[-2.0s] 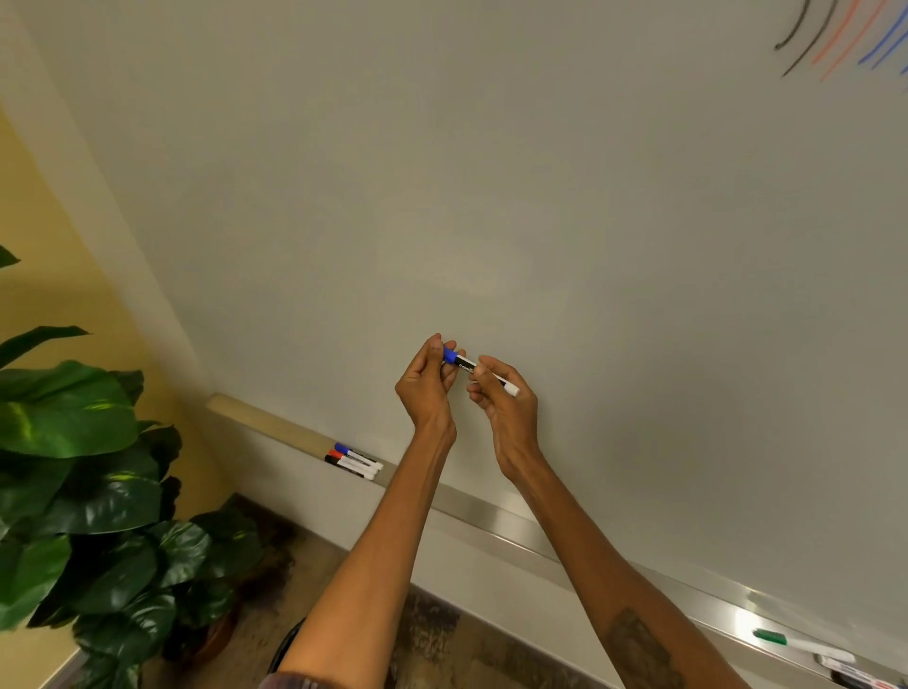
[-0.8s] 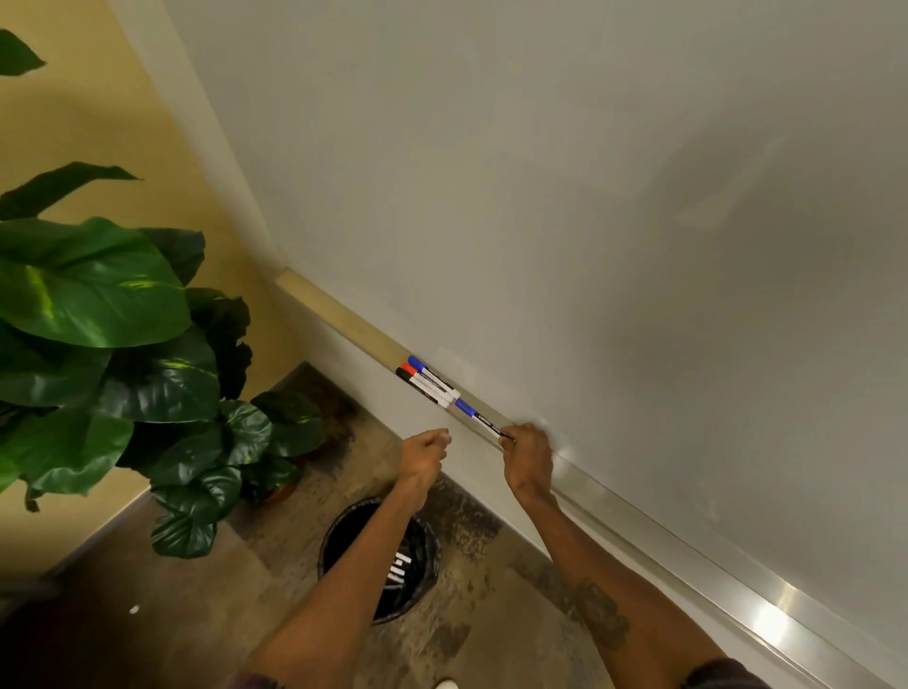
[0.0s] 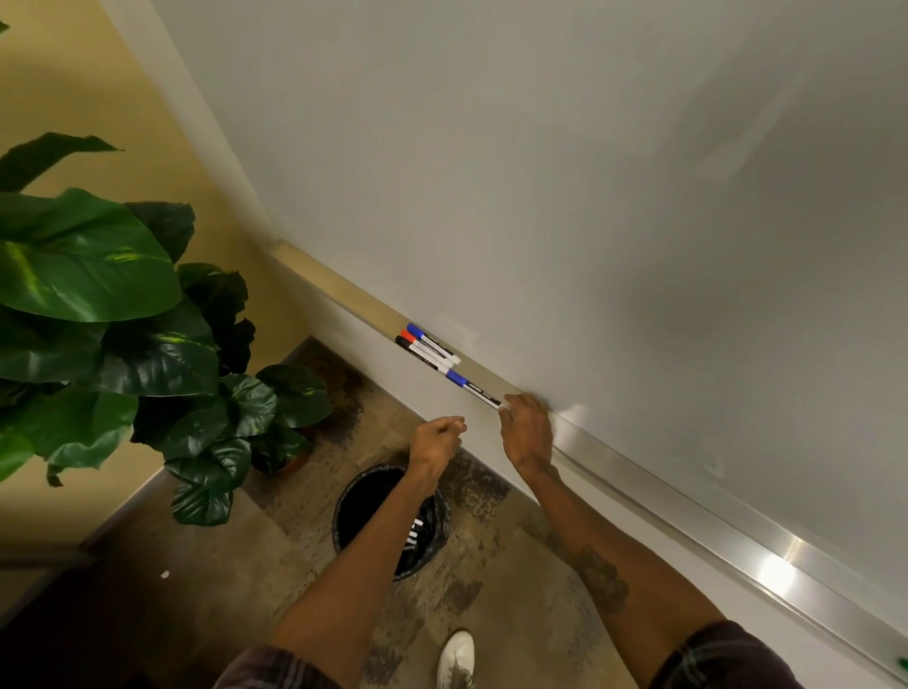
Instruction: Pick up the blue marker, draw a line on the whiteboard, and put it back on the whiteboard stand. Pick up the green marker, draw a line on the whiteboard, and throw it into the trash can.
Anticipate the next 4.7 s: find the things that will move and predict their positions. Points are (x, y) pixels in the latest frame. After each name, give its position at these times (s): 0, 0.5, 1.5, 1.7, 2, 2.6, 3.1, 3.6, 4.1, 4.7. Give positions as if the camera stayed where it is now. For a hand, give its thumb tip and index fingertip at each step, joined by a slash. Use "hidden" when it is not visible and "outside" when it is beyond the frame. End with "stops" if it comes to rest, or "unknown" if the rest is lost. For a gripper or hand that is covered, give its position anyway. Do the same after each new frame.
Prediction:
green-capped white marker: (902, 663) (902, 663) (902, 663) outside outside (898, 634) (873, 576) (906, 489) outside outside
left hand: (461, 424)/(462, 420) (605, 449)/(606, 452) outside outside outside outside outside outside outside unknown
right hand: (503, 409)/(508, 396) (641, 462)/(639, 449) outside outside outside outside outside outside outside unknown

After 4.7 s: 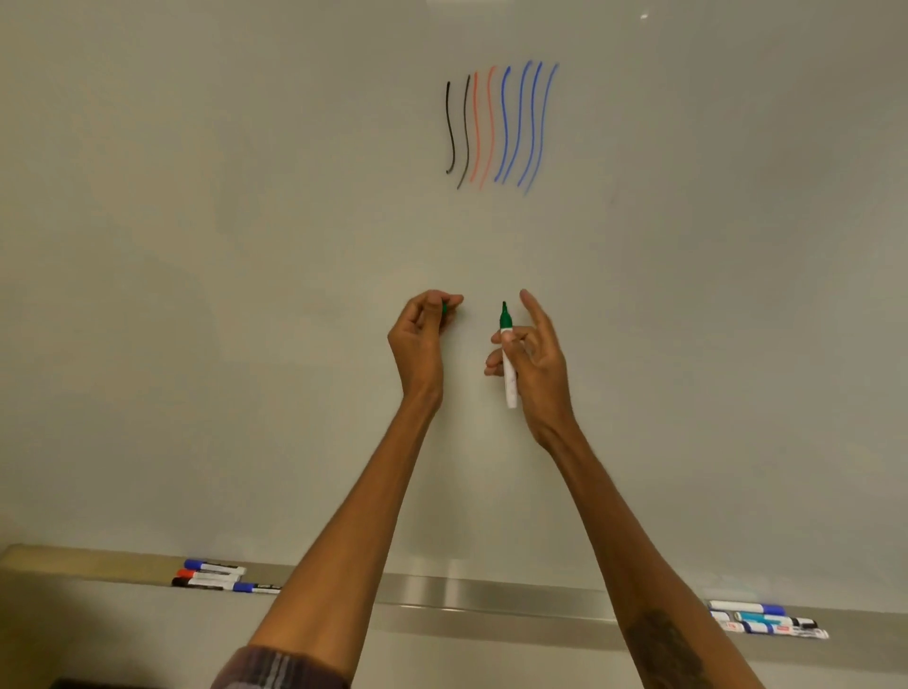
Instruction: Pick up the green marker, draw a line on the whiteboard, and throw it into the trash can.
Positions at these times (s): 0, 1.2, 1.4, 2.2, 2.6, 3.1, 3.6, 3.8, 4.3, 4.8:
green-capped white marker: (508, 357) (591, 188) (594, 147) (589, 183) (586, 185) (517, 293) (428, 364) (406, 382) (341, 423) (282, 479)
left hand: (435, 296)/(449, 297) (436, 196)/(429, 179) (438, 199)/(435, 187) (433, 200)/(429, 187) (433, 201)/(428, 187) (410, 236)/(411, 228) (362, 347)/(366, 336) (348, 367)/(354, 356) (300, 416)/(307, 403) (235, 479)/(243, 467)
right hand: (508, 331)/(513, 303) (576, 166)/(572, 157) (574, 128)/(579, 114) (577, 158)/(580, 143) (575, 180)/(580, 158) (508, 280)/(497, 275) (408, 363)/(406, 350) (386, 382)/(388, 374) (327, 425)/(328, 411) (265, 488)/(266, 475)

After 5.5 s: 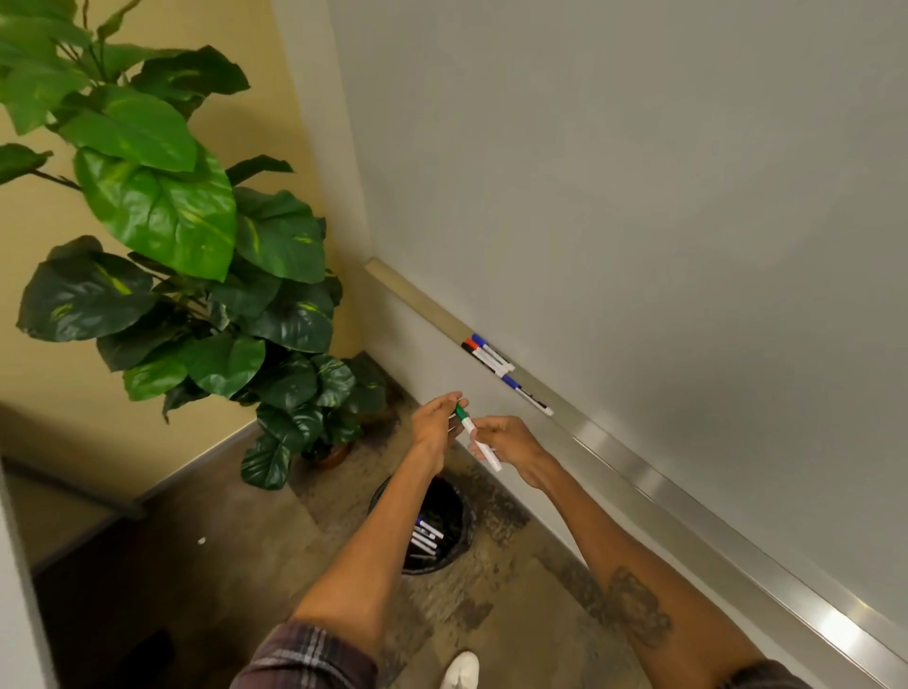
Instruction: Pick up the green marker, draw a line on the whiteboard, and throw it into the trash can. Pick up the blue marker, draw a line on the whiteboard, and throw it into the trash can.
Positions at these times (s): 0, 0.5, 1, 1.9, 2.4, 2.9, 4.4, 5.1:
green-capped white marker: (478, 438) (453, 490) (432, 501) hidden hidden hidden hidden hidden
left hand: (452, 403)/(464, 399) (400, 452)/(410, 450) (417, 446)/(426, 446) (683, 510)/(690, 512) outside outside outside outside
right hand: (474, 434)/(469, 429) (448, 499)/(446, 491) (463, 461)/(462, 454) (716, 543)/(706, 529) outside outside outside outside/(901, 518)

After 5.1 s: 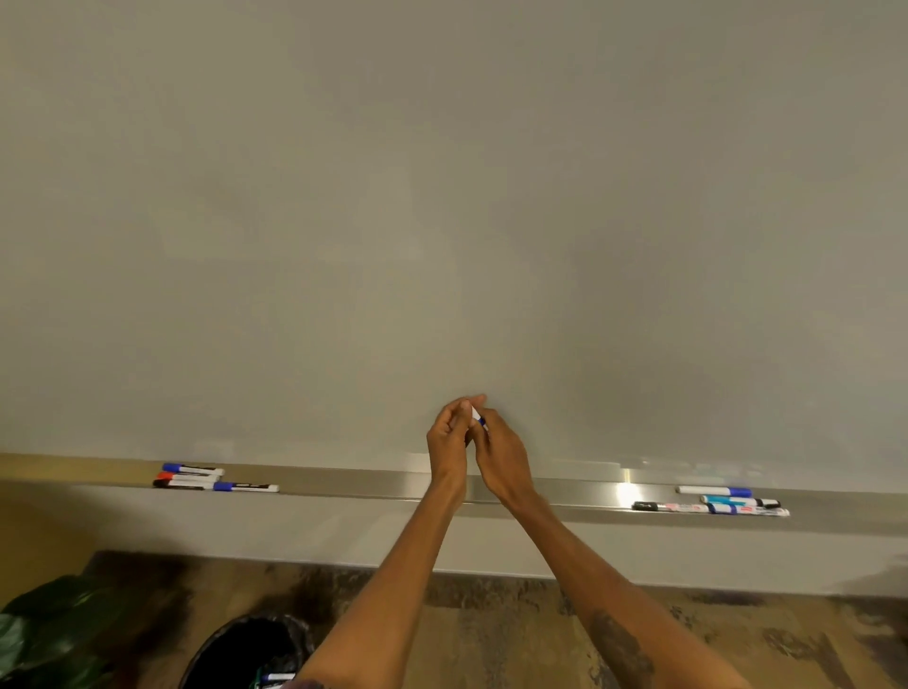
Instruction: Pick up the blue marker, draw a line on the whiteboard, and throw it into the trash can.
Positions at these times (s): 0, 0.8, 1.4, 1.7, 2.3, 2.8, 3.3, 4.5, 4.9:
white marker with blue band: (482, 422) (435, 327) (491, 174) (556, 102) outside (512, 51) outside (355, 284) (313, 316)
left hand: (467, 407)/(477, 403) (375, 280)/(390, 274) (308, 32)/(307, 10) outside outside outside outside (278, 255)/(289, 246) (244, 303)/(255, 283)
right hand: (474, 418)/(467, 410) (428, 320)/(427, 294) (496, 136)/(483, 98) (543, 63)/(510, 45) outside outside outside (342, 278)/(333, 269) (298, 312)/(296, 303)

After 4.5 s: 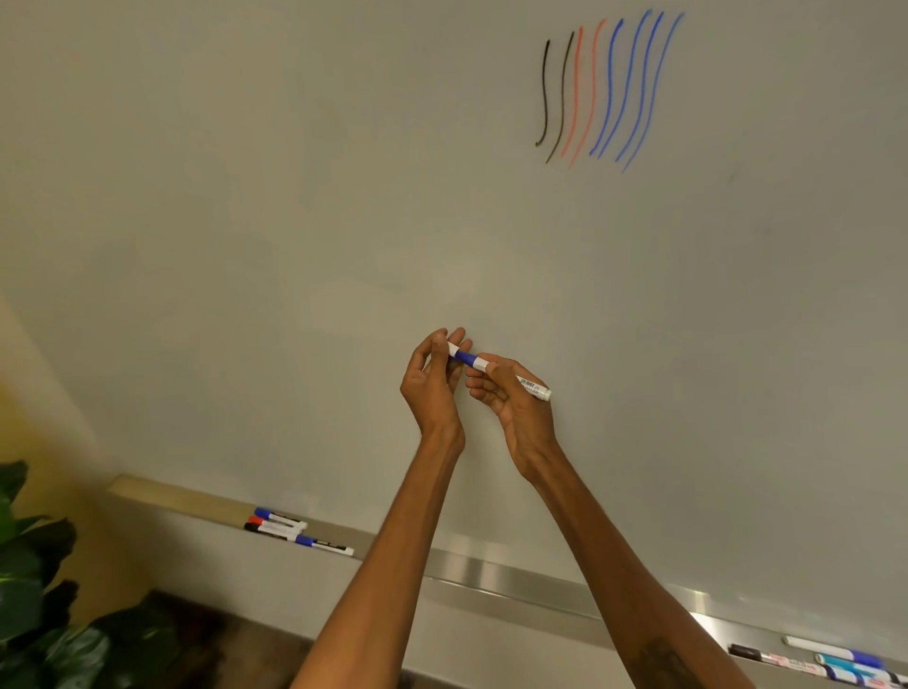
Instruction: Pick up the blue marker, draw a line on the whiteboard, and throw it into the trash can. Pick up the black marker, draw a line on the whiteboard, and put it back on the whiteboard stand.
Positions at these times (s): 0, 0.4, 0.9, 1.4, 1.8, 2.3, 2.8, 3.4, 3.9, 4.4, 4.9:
white marker with blue band: (499, 372) (458, 394) (390, 433) (300, 538) (269, 626) outside outside hidden hidden hidden hidden
left hand: (441, 342)/(445, 336) (404, 375)/(411, 360) (342, 420)/(350, 406) (261, 512)/(273, 502) (235, 599)/(246, 588) outside (191, 683)/(205, 673) (351, 595)/(360, 591) (515, 567)/(518, 567) (663, 604)/(667, 604) (727, 635)/(719, 630)
right hand: (488, 366)/(481, 358) (446, 389)/(443, 381) (375, 433)/(371, 426) (298, 526)/(290, 530) (257, 620)/(251, 623) outside (251, 662)/(253, 653) (381, 598)/(376, 594) (553, 585)/(547, 574) (744, 632)/(739, 618) (836, 687)/(846, 667)

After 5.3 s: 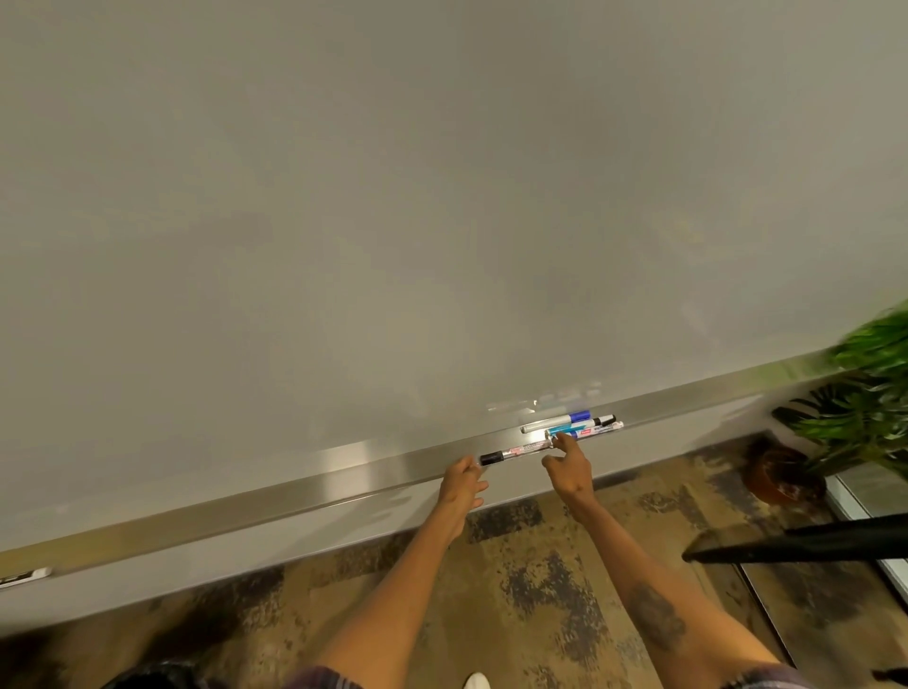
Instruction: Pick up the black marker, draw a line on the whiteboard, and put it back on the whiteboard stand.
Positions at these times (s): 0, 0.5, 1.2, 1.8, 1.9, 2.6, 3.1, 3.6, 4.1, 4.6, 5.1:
black-capped marker with red print: (516, 452) (504, 452) (415, 461) (259, 445) (225, 433) (26, 349) outside outside hidden outside outside
left hand: (478, 468)/(479, 462) (473, 469)/(478, 462) (374, 449)/(377, 437) (210, 446)/(231, 431) (173, 438)/(198, 423) outside unknown
right hand: (547, 461)/(556, 439) (532, 457)/(540, 440) (407, 470)/(406, 475) (217, 459)/(211, 453) (179, 453)/(177, 440) outside outside unknown

